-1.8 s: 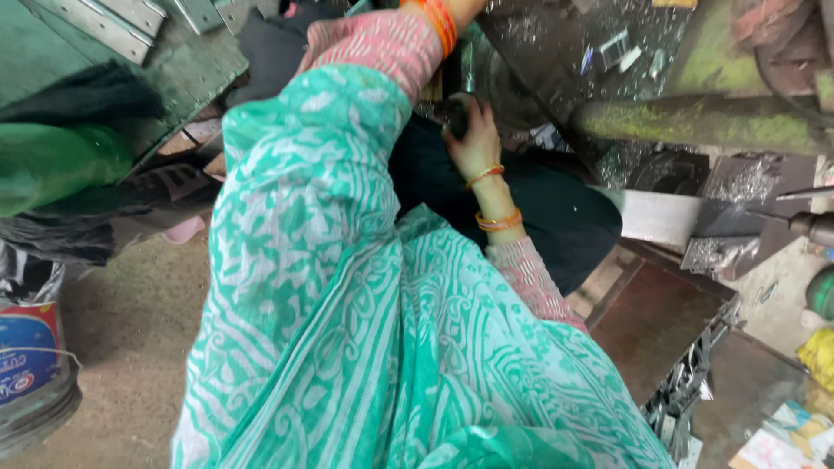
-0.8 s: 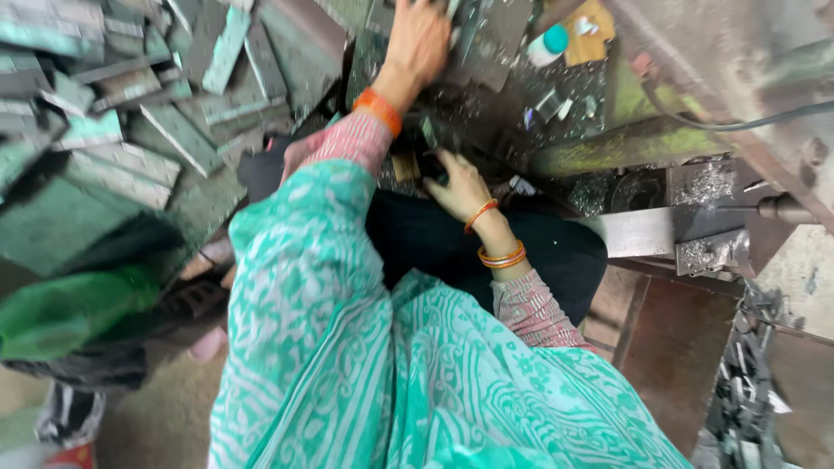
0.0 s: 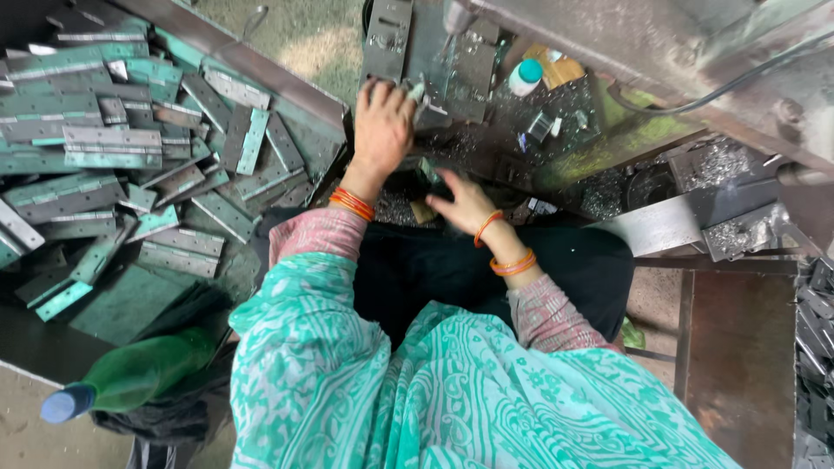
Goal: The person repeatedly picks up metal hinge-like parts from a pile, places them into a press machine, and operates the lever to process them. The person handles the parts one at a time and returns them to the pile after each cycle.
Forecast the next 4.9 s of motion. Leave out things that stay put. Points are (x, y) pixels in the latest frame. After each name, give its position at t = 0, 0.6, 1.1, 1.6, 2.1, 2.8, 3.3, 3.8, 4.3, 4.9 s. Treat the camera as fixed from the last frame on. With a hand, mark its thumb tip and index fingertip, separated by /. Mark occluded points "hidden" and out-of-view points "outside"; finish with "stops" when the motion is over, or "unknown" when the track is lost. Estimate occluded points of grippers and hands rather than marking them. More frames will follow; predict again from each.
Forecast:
metal machine lever with black grip: (430, 172) (432, 165) (432, 165) (433, 172) (430, 184) (434, 183) (431, 194) (411, 178) stops
steel hinge: (430, 109) (433, 95) (433, 77) (434, 69) (431, 53) (437, 57) (435, 44) hidden hidden hidden
left hand: (408, 115)/(410, 94) (394, 84)/(386, 50) (428, 124)/(425, 83) (428, 106)/(419, 85) (426, 87)/(421, 61) (433, 84)/(427, 64) (435, 68)/(429, 55) unknown
right hand: (430, 198)/(437, 165) (465, 128)/(468, 111) (442, 193)/(443, 166) (435, 213)/(437, 187) (429, 227)/(433, 197) (433, 220)/(436, 191) (431, 230)/(434, 203) (428, 209)/(426, 185) stops

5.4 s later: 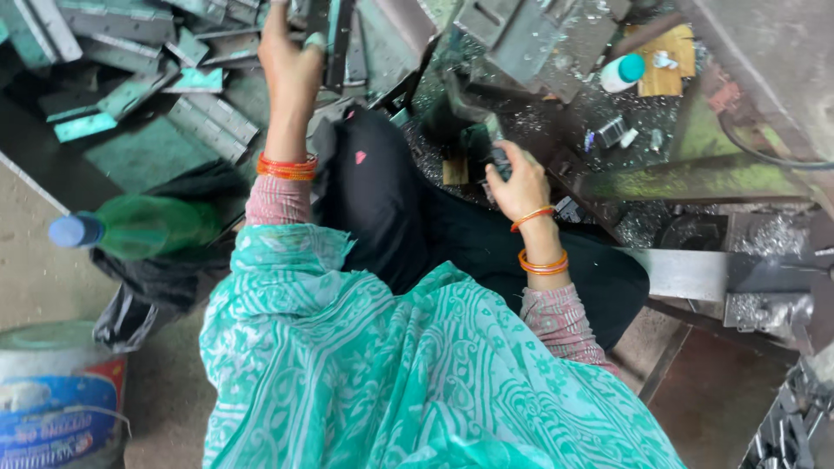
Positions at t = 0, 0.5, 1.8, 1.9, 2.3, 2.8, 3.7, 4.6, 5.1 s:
metal machine lever with black grip: (493, 130) (499, 123) (493, 132) (492, 134) (489, 150) (489, 159) (488, 159) (498, 125) (498, 125)
steel hinge: (332, 33) (527, 33) (536, 51) (538, 51) (549, 50) (558, 49) (556, 50) (550, 76) (583, 56)
left hand: (315, 46)/(294, 2) (519, 79)/(515, 47) (517, 59)/(512, 47) (520, 53)/(514, 44) (520, 45)/(520, 41) (534, 38)/(532, 34) (539, 30)/(534, 28) (518, 55)/(521, 36) (528, 23)/(533, 6)
right hand: (490, 164)/(498, 142) (491, 165)/(502, 139) (486, 176)/(498, 152) (484, 178)/(495, 154) (477, 188)/(485, 162) (468, 195)/(478, 170) (472, 194)/(485, 168) (507, 142)/(523, 118) (589, 71)/(608, 65)

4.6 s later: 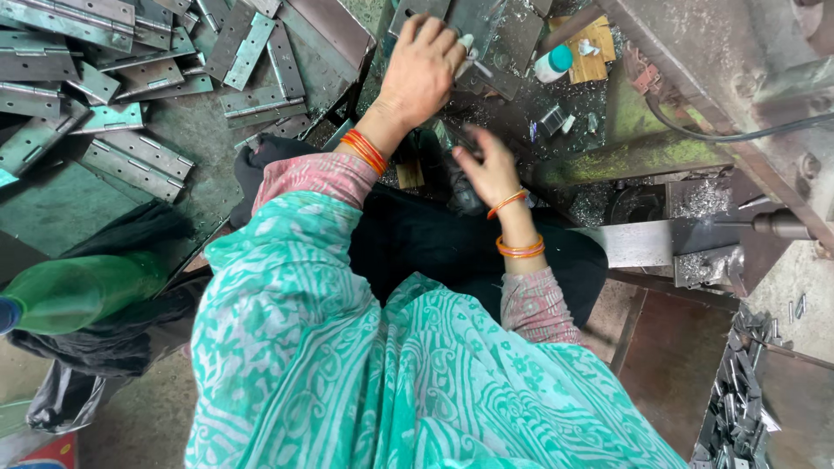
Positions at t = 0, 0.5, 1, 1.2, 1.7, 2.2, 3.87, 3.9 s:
metal machine lever with black grip: (444, 135) (444, 135) (444, 135) (444, 135) (444, 150) (439, 158) (431, 138) (428, 138)
steel hinge: (487, 73) (515, 46) (468, 43) (474, 40) (478, 35) (478, 28) hidden hidden
left hand: (457, 64)/(456, 44) (461, 29)/(463, 11) (452, 95)/(452, 44) (455, 84)/(458, 41) (460, 68)/(459, 39) (454, 49)/(457, 35) unknown
right hand: (458, 150)/(470, 124) (527, 74)/(544, 66) (461, 132)/(475, 87) (444, 180)/(455, 135) (439, 194)/(446, 159) (426, 203)/(439, 170) (432, 183)/(438, 159) (432, 182)/(438, 158)

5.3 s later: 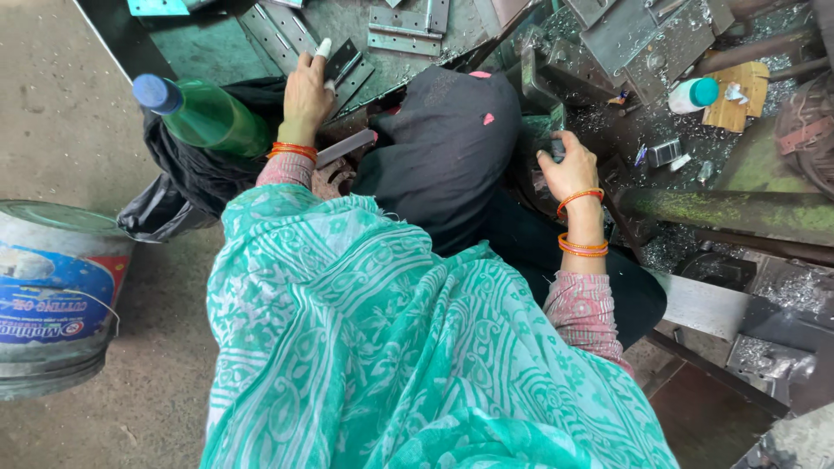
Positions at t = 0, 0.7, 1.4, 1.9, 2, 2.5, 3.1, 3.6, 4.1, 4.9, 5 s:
metal machine lever with black grip: (555, 117) (562, 117) (566, 116) (564, 120) (566, 120) (565, 120) (545, 140) (560, 108) (547, 136) (557, 123) (564, 111)
steel hinge: (345, 73) outside (616, 23) (617, 19) (618, 21) (617, 30) (620, 36) (616, 21) (629, 30) (638, 21) (635, 17)
left hand: (323, 85)/(322, 44) outside (598, 72)/(617, 30) (591, 63)/(604, 36) (592, 65)/(601, 39) (600, 60)/(615, 32) (600, 55)/(619, 31) (599, 36)/(617, 9) (612, 37)/(631, 10) (630, 26)/(630, 14) (630, 24)/(627, 18)
right hand: (539, 152)/(554, 135) (539, 157)/(557, 137) (539, 157)/(557, 132) (537, 159)/(553, 138) (539, 156)/(554, 136) (536, 165)/(555, 137) (514, 178)/(530, 155) (538, 151)/(557, 128) (518, 173)/(535, 149) (528, 160)/(549, 137) (539, 153)/(557, 131)

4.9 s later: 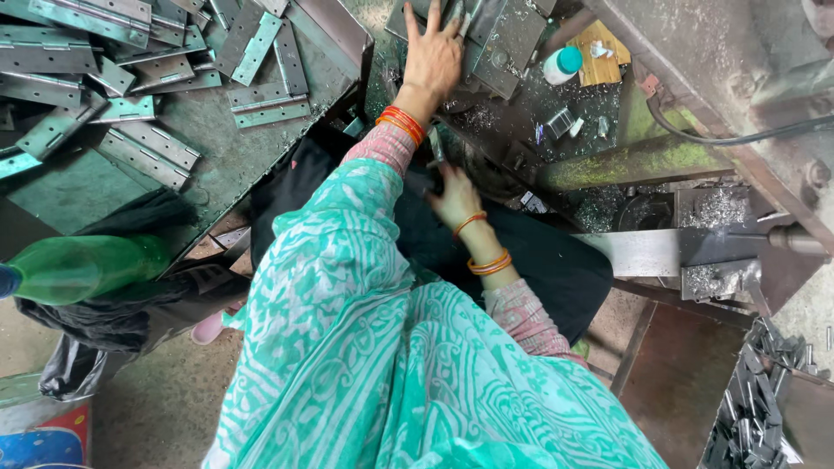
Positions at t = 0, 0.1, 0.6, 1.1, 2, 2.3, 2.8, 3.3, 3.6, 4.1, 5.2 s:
metal machine lever with black grip: (437, 146) (437, 134) (427, 163) (428, 145) (433, 153) (433, 153) (431, 140) (428, 147) (425, 160) (425, 138) (430, 157)
steel hinge: (474, 23) (471, 21) (476, 24) (456, 31) (465, 109) (456, 77) (455, 44) (455, 39) (458, 35) (455, 34) (462, 19)
left hand: (458, 42)/(456, 30) (458, 40)/(455, 34) (456, 33)/(456, 30) (437, 82)/(437, 59) (432, 89)/(432, 80) (430, 77)/(417, 35) (440, 85)/(437, 58) (436, 68)/(442, 37) (445, 58)/(443, 42) (440, 60)/(436, 44) (452, 46)/(451, 19)
right hand: (427, 188)/(436, 160) (432, 179)/(440, 153) (414, 207)/(417, 185) (425, 182)/(432, 158) (482, 123)/(489, 112) (479, 112)/(483, 89) (427, 183)/(434, 151) (422, 195)/(427, 162) (415, 200)/(421, 172) (420, 179)/(427, 153) (415, 203)/(423, 179)

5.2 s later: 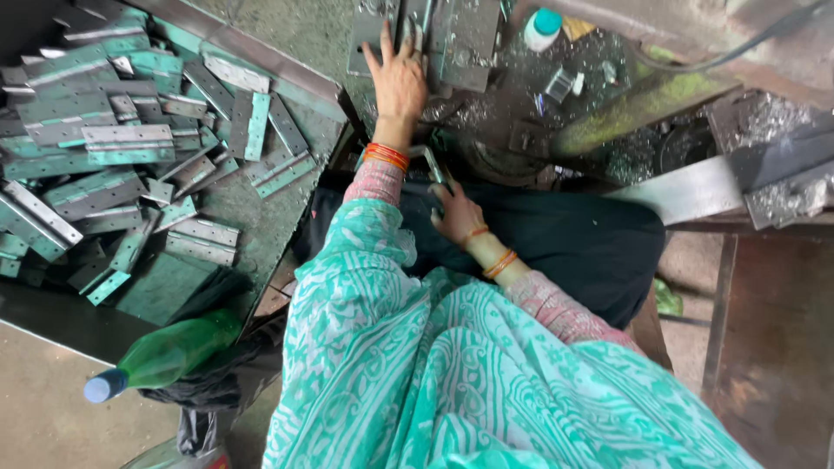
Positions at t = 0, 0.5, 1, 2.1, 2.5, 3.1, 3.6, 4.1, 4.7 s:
metal machine lever with black grip: (434, 169) (431, 164) (427, 156) (423, 158) (425, 146) (425, 151) (424, 146) (423, 144) (424, 151)
steel hinge: (280, 172) (280, 172) (280, 172) (287, 190) (278, 195) (275, 198) (401, 65) (415, 69) (420, 87)
left hand: (422, 61)/(415, 36) (419, 51)/(412, 23) (416, 52)/(408, 45) (282, 191)/(265, 175) (286, 205)/(248, 185) (263, 207)/(237, 179) (382, 88)/(362, 60) (408, 116)/(406, 81) (415, 131)/(406, 108)
right hand: (432, 218)/(433, 192) (432, 211)/(432, 181) (432, 205)/(431, 176) (429, 206)/(430, 182) (428, 196)/(429, 171) (426, 200)/(428, 176) (421, 196)/(422, 170) stops

